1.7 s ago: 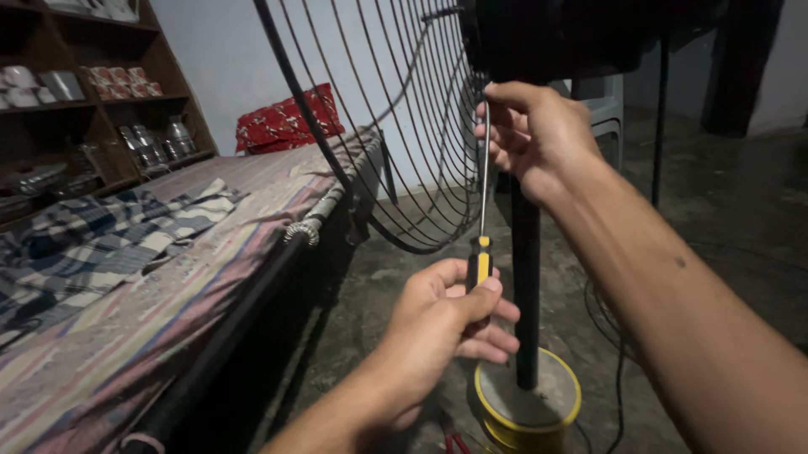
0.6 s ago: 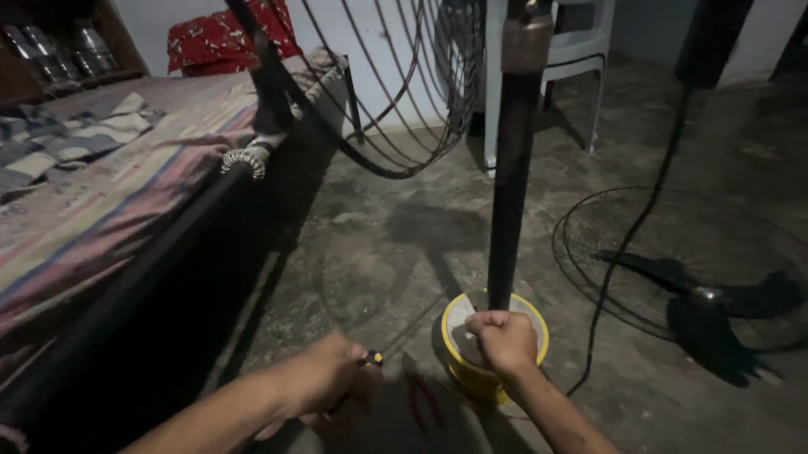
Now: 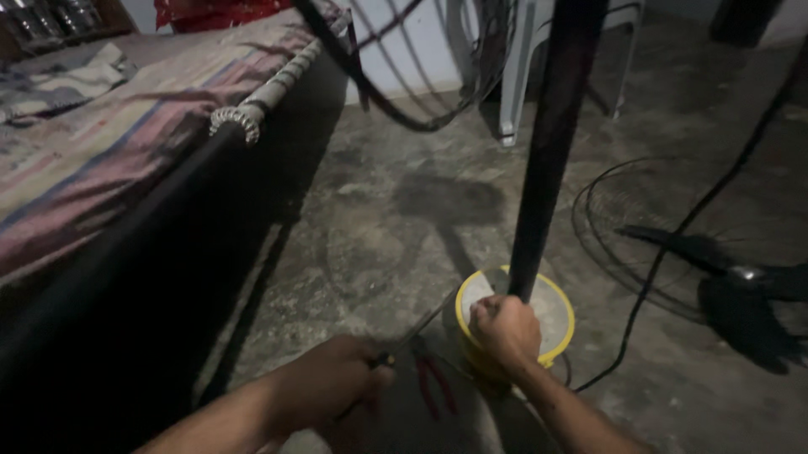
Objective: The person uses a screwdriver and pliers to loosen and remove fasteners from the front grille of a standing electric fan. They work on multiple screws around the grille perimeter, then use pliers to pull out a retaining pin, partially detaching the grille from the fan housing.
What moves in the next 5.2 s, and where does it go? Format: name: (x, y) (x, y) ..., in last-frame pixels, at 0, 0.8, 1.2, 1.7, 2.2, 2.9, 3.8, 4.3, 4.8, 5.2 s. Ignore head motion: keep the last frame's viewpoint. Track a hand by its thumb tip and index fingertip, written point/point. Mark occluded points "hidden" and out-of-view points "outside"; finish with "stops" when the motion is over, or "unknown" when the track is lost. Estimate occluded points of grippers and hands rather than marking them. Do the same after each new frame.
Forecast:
yellow and black screwdriver: (393, 354) (399, 346) (397, 346) (395, 347) (396, 346) (395, 341) (409, 316) (445, 259) (558, 166) (744, 57)
left hand: (393, 376)/(393, 394) (401, 360)/(394, 390) (393, 358)/(388, 393) (398, 355)/(390, 388) (399, 356)/(390, 396) (391, 356)/(387, 389) (415, 342)/(410, 356) (459, 242)/(463, 257) (566, 82)/(571, 127) outside
right hand: (476, 307)/(480, 308) (475, 301)/(478, 294) (479, 293)/(481, 291) (480, 289)/(480, 291) (483, 296)/(482, 296) (480, 296)/(481, 299) (458, 191)/(443, 186) (479, 80)/(456, 86) outside outside

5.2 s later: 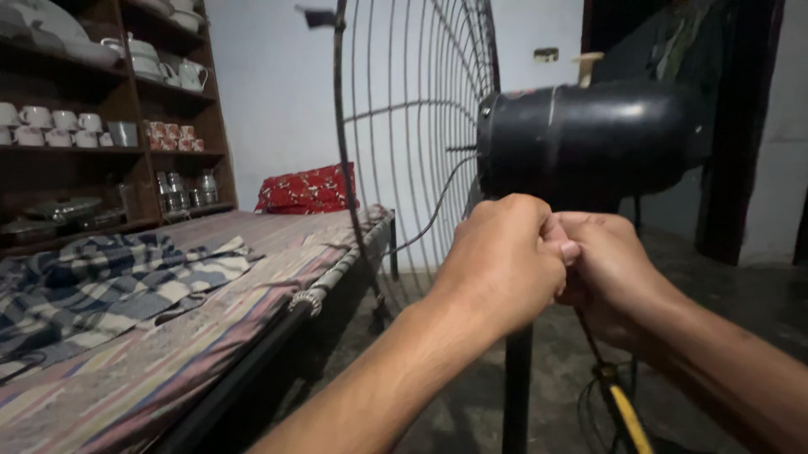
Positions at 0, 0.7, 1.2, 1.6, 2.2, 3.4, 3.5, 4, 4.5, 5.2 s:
yellow and black screwdriver: (601, 366) (598, 334) (571, 325) (553, 286) (531, 204) (567, 117) (572, 105) (621, 78) (643, 86) (602, 110)
black pedestal fan with wire grille: (520, 151) (520, 151) (520, 151) (520, 151) (520, 151) (520, 151) (520, 151) (520, 151) (535, 181) (522, 180)
left hand: (575, 242)/(556, 268) (522, 226)/(516, 209) (536, 279)/(534, 269) (545, 216)/(535, 194) (416, 79)/(383, 17) (726, 107)/(670, 124) (698, 77)/(650, 90) (569, 49)/outside (533, 190)/(523, 148) (464, 180)/(448, 124)
right hand: (539, 229)/(533, 244) (558, 221)/(542, 230) (542, 251)/(534, 254) (548, 216)/(533, 212) (535, 205)/(524, 202) (564, 103)/(538, 101) (564, 114)/(536, 123) (631, 129)/(604, 103) (658, 110)/(650, 118) (622, 117)/(647, 139)

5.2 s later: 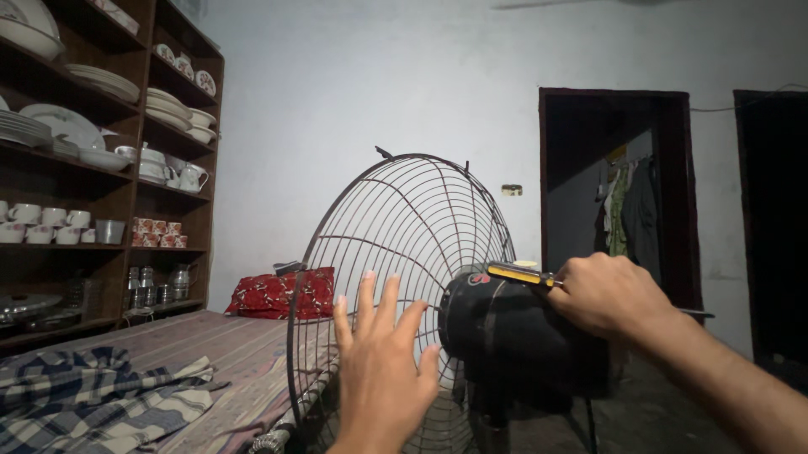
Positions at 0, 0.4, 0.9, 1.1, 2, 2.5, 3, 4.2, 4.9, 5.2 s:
yellow and black screwdriver: (545, 280) (521, 273) (505, 273) (496, 278) (501, 266) (531, 254) (547, 220) (549, 211) (554, 217) (556, 213)
black pedestal fan with wire grille: (486, 325) (474, 317) (487, 325) (479, 322) (476, 323) (483, 320) (483, 322) (493, 329) (503, 331) (503, 331)
left hand: (430, 346)/(418, 296) (571, 378)/(478, 311) (499, 348)/(455, 304) (447, 329)/(436, 302) (487, 348)/(437, 274) (438, 353)/(417, 283) (404, 345)/(413, 280) (499, 294)/(505, 282) (510, 290)/(511, 285) (511, 289)/(510, 283)
right hand: (560, 290)/(583, 307) (541, 284)/(565, 291) (531, 281)/(546, 298) (519, 293)/(525, 319) (490, 285)/(496, 309) (525, 246)/(508, 262) (538, 213)/(540, 207) (556, 185)/(583, 128) (556, 195)/(583, 148) (557, 199)/(581, 149)

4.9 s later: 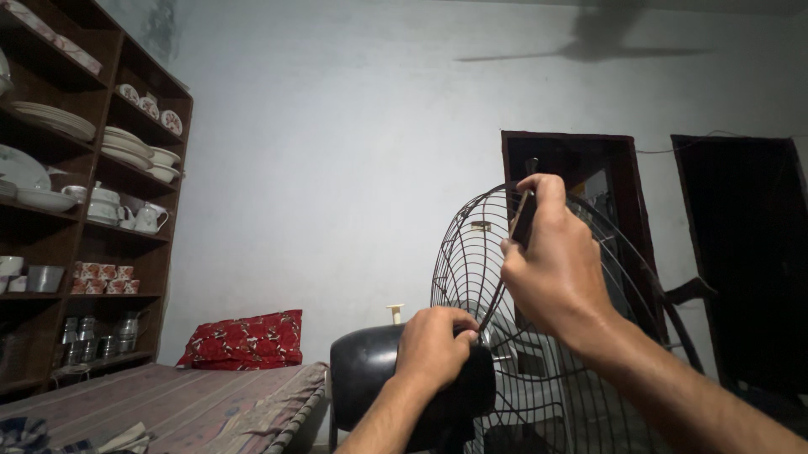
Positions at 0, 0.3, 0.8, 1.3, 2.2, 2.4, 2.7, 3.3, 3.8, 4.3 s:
left hand: (474, 334)/(475, 328) (475, 333)/(474, 326) (475, 333)/(476, 324) (490, 322)/(486, 316) (503, 276)/(505, 268) (505, 279)/(507, 271) (510, 272)/(503, 258) (503, 275)/(505, 266) (498, 278)/(505, 263) (492, 288)/(493, 274)
right hand: (510, 238)/(533, 193) (511, 243)/(531, 193) (509, 240)/(532, 195) (509, 194)/(521, 194) (520, 195)/(526, 175) (507, 203)/(525, 187) (516, 196)/(523, 175) (513, 211)/(522, 195) (516, 202)/(522, 180) (514, 204)/(526, 185)

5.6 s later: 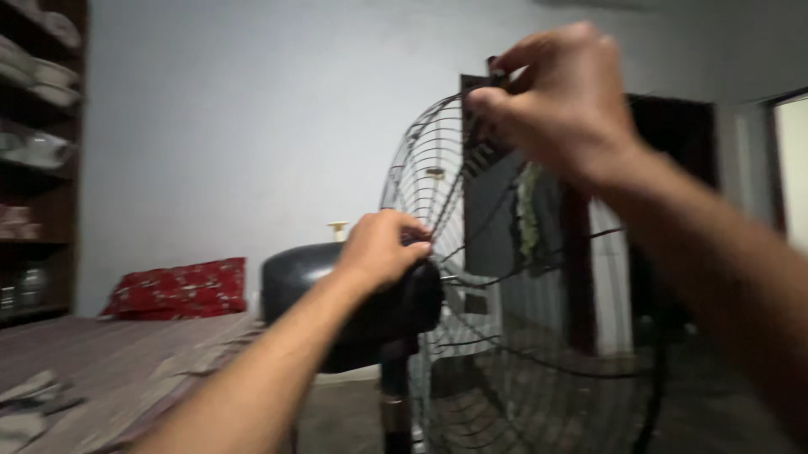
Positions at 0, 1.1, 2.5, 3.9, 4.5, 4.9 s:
right hand: (481, 96)/(503, 66) (486, 79)/(500, 65) (500, 87)/(497, 61) (508, 92)/(493, 56) (506, 78)/(501, 53) (484, 84)/(493, 66)

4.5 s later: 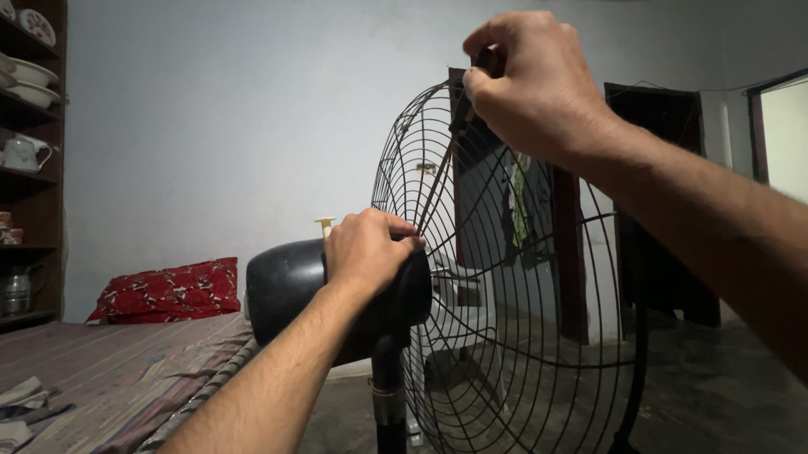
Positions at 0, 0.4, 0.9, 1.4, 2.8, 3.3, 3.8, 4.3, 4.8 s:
yellow and black screwdriver: (456, 134) (454, 134) (454, 137) (460, 146) (457, 150) (456, 153) (449, 150) (450, 153) (442, 164)
right hand: (485, 70)/(479, 44) (463, 76)/(472, 58) (454, 74)/(463, 56) (464, 91)/(443, 58) (483, 109)/(449, 69) (466, 103)/(436, 68) (448, 103)/(442, 66) (453, 104)/(454, 81) (436, 112)/(439, 102)

